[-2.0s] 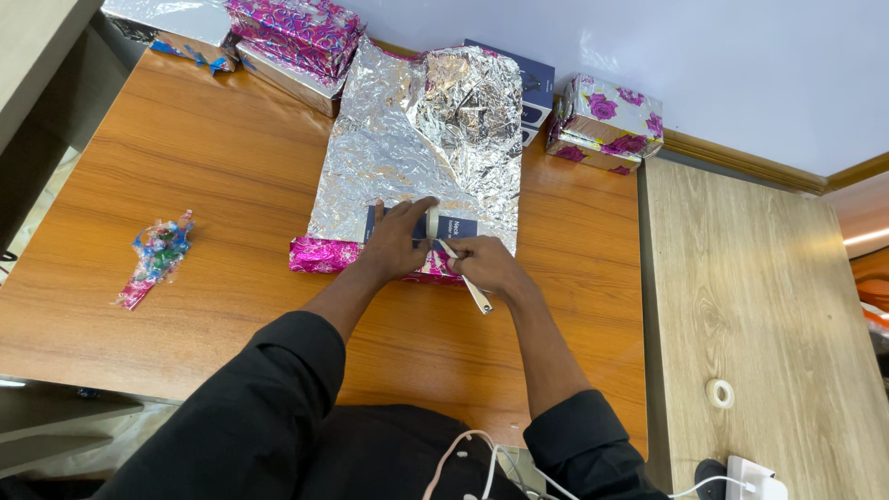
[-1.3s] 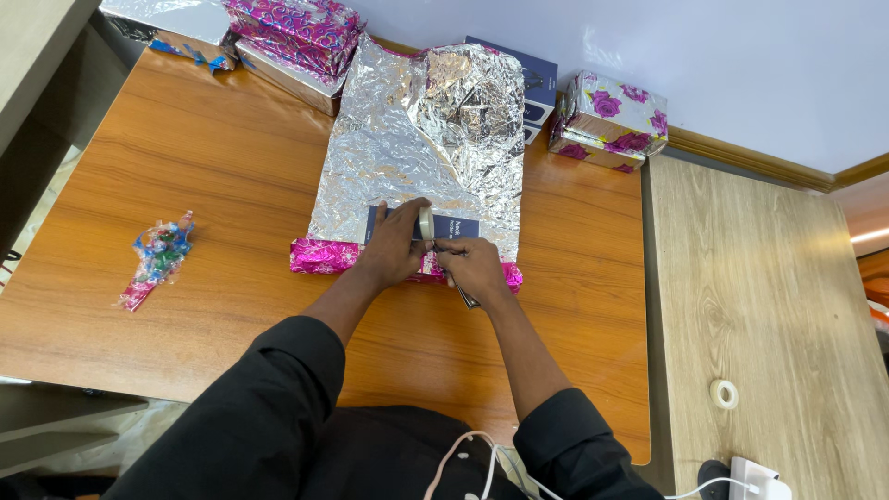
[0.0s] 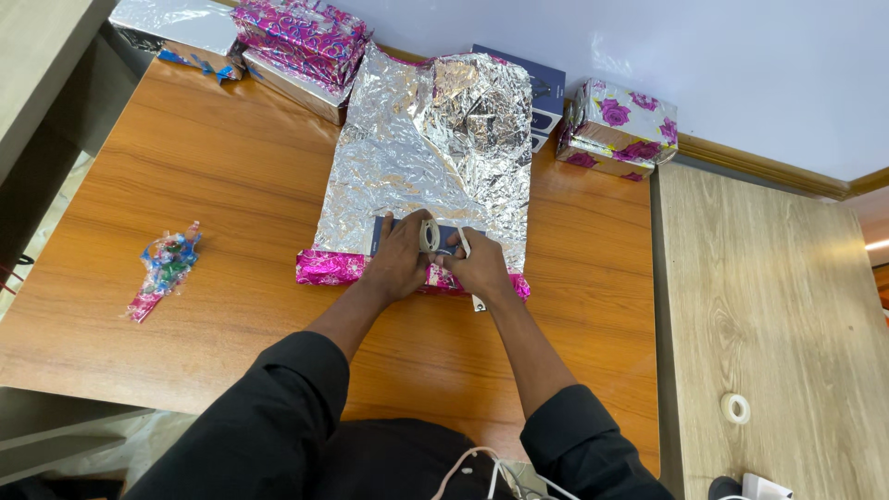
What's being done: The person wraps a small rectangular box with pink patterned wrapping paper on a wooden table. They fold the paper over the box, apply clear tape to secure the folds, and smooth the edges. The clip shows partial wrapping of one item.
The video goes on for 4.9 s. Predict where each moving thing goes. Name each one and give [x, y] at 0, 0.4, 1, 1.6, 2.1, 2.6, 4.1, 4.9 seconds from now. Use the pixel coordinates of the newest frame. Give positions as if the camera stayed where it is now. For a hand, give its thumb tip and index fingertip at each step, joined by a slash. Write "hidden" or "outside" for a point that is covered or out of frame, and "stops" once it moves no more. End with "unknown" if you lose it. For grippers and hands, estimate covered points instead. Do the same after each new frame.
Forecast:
left hand: [426, 257]/[426, 216] [429, 258]/[427, 217] [430, 259]/[428, 220] [434, 255]/[429, 217] [432, 255]/[427, 217] [431, 255]/[425, 215] [436, 241]/[419, 208] [447, 242]/[430, 203]
right hand: [435, 261]/[452, 249] [441, 260]/[452, 252] [449, 250]/[448, 254] [449, 254]/[451, 256] [450, 252]/[449, 254] [451, 250]/[447, 255] [441, 252]/[449, 247] [450, 242]/[448, 243]

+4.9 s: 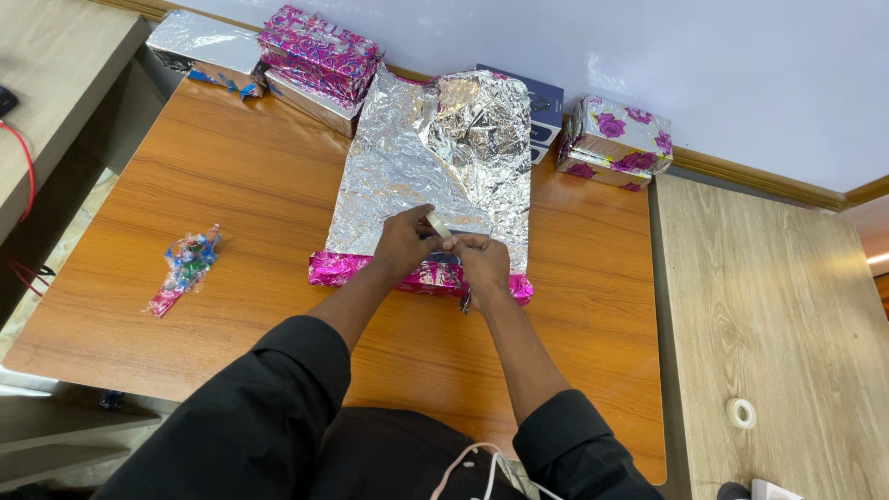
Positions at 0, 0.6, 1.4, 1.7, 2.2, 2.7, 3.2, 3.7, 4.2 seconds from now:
clear tape roll: [436, 225] [435, 225] [424, 214] [431, 224] [450, 240] [448, 255] [437, 252] [430, 256] [425, 255]
small metal scissors: [472, 281] [470, 283] [479, 289] [491, 278] [500, 286] [478, 281] [467, 287] [461, 290] [453, 282]
pink and silver wrapping paper sheet: [433, 185] [433, 185] [433, 185] [433, 185] [448, 184] stops
left hand: [448, 243]/[432, 206] [451, 228]/[437, 204] [434, 232]/[431, 196] [441, 243]/[435, 207] [451, 261]/[456, 219] [442, 281]/[448, 230] [426, 275]/[423, 250] [422, 274]/[417, 260] [414, 274]/[409, 267]
right hand: [451, 242]/[449, 243] [455, 242]/[453, 250] [455, 254]/[453, 256] [465, 262]/[477, 247] [472, 244]/[468, 237] [441, 255]/[439, 249] [432, 253]/[431, 245] [424, 257]/[422, 251] [416, 251]/[419, 247]

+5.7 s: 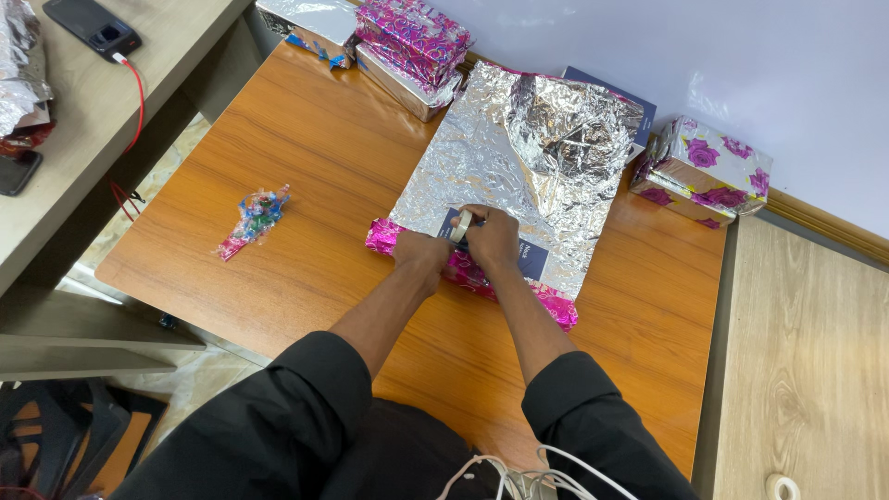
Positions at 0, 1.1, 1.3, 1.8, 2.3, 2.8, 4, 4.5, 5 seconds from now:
small metal scissors: [483, 236] [477, 232] [478, 231] hidden hidden hidden hidden [481, 248] [473, 252]
left hand: [451, 249]/[445, 252] [444, 248]/[433, 251] [445, 248]/[422, 255] [448, 251]/[435, 235] [450, 253]/[444, 205] [447, 257]/[450, 210] [450, 244]/[448, 213] [450, 245]/[451, 203] [444, 244]/[462, 204]
right hand: [455, 220]/[462, 211] [450, 217]/[460, 210] [453, 216]/[459, 208] [455, 219]/[457, 209] [457, 223]/[461, 211] [459, 220]/[458, 206] [461, 222]/[464, 213] [475, 244]/[481, 227] [468, 253]/[460, 238]

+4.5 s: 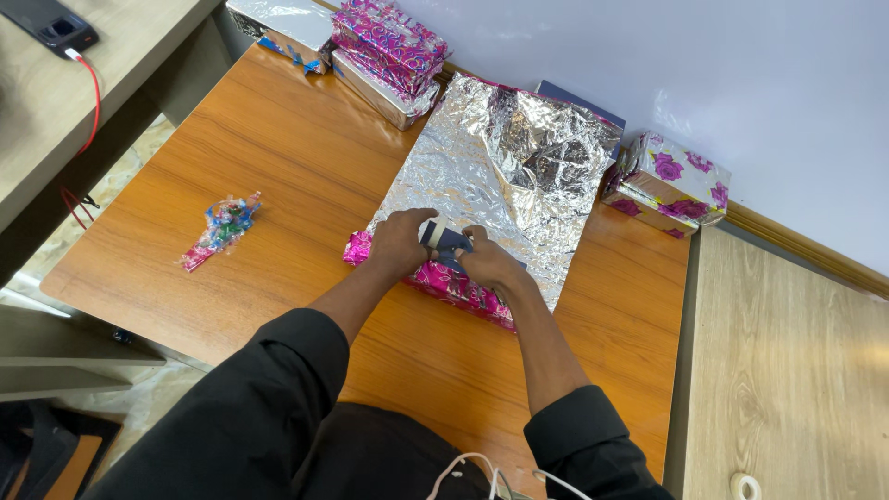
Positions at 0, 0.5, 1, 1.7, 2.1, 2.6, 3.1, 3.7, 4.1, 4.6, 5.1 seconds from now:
small metal scissors: [467, 257] [459, 261] [452, 270] [451, 273] [452, 276] [447, 274] [448, 278] [448, 277] [454, 262] [466, 245] [467, 242]
right hand: [461, 253]/[467, 237] [455, 262]/[446, 248] [444, 272]/[437, 263] [440, 256]/[434, 253] [440, 260]/[436, 255] [440, 264]/[436, 259] [442, 258]/[435, 248] [440, 256]/[441, 247] [432, 256]/[451, 246] [436, 254]/[462, 225] [444, 251]/[453, 224]

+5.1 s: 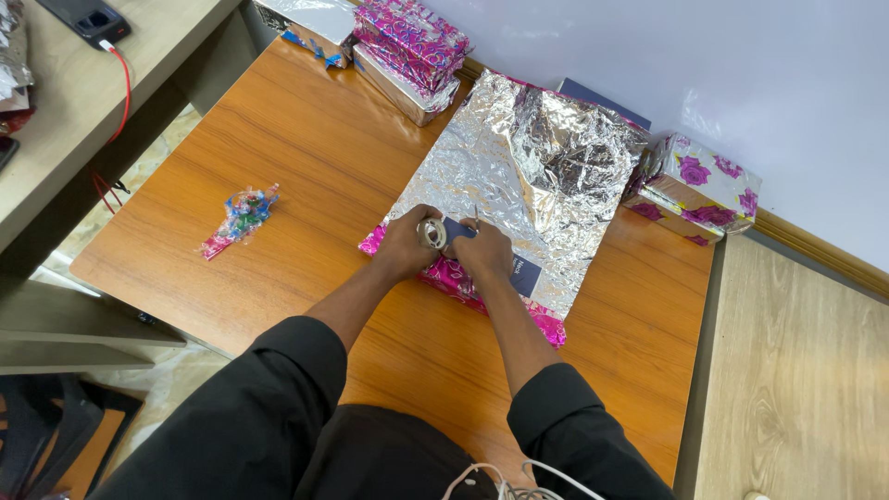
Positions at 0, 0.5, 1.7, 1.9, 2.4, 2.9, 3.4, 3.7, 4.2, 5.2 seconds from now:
clear tape roll: [432, 233] [430, 233] [452, 232] [465, 244] [465, 245] [458, 246] [461, 243] [480, 242] [483, 236] [475, 246]
small metal scissors: [476, 243] [478, 242] [535, 272] [530, 275] [526, 281] [522, 286] [526, 268] [522, 276] [528, 279] [515, 287]
dark blue box: [488, 254] [489, 253] [482, 252] [481, 250] [454, 241] [448, 238] [437, 237] stops
pink and silver wrapping paper sheet: [508, 192] [510, 191] [503, 189] [502, 186] [471, 185] [467, 184] [458, 183] stops
left hand: [446, 251]/[437, 216] [442, 249]/[434, 220] [456, 249]/[457, 218] [464, 259]/[473, 229] [477, 260]/[467, 228] [464, 266]/[461, 226] [475, 267]/[464, 226] [496, 268]/[485, 224] [495, 241]/[489, 223] [482, 237]/[483, 235]
right hand: [452, 252]/[462, 225] [454, 245]/[464, 222] [496, 268]/[533, 262] [488, 270]/[529, 259] [473, 258]/[512, 233] [484, 268]/[509, 256] [499, 256]/[504, 241] [489, 263]/[495, 240] [496, 256]/[505, 249] [486, 263]/[494, 258]

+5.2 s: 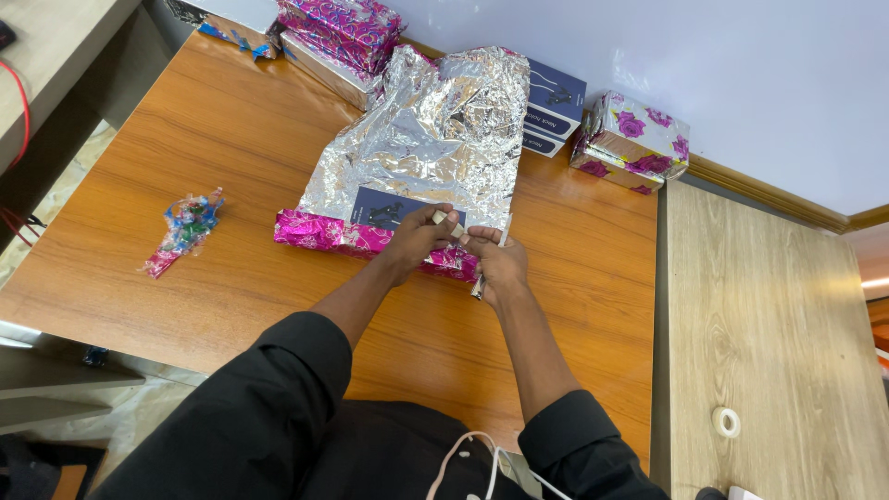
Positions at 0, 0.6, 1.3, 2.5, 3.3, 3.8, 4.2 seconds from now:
small metal scissors: [493, 258] [493, 260] [488, 262] [484, 265] [478, 262] [475, 267] [471, 270]
left hand: [455, 214]/[455, 212] [447, 208]/[455, 213] [456, 218]/[455, 214] [460, 218]/[449, 207] [469, 221]/[452, 192] stops

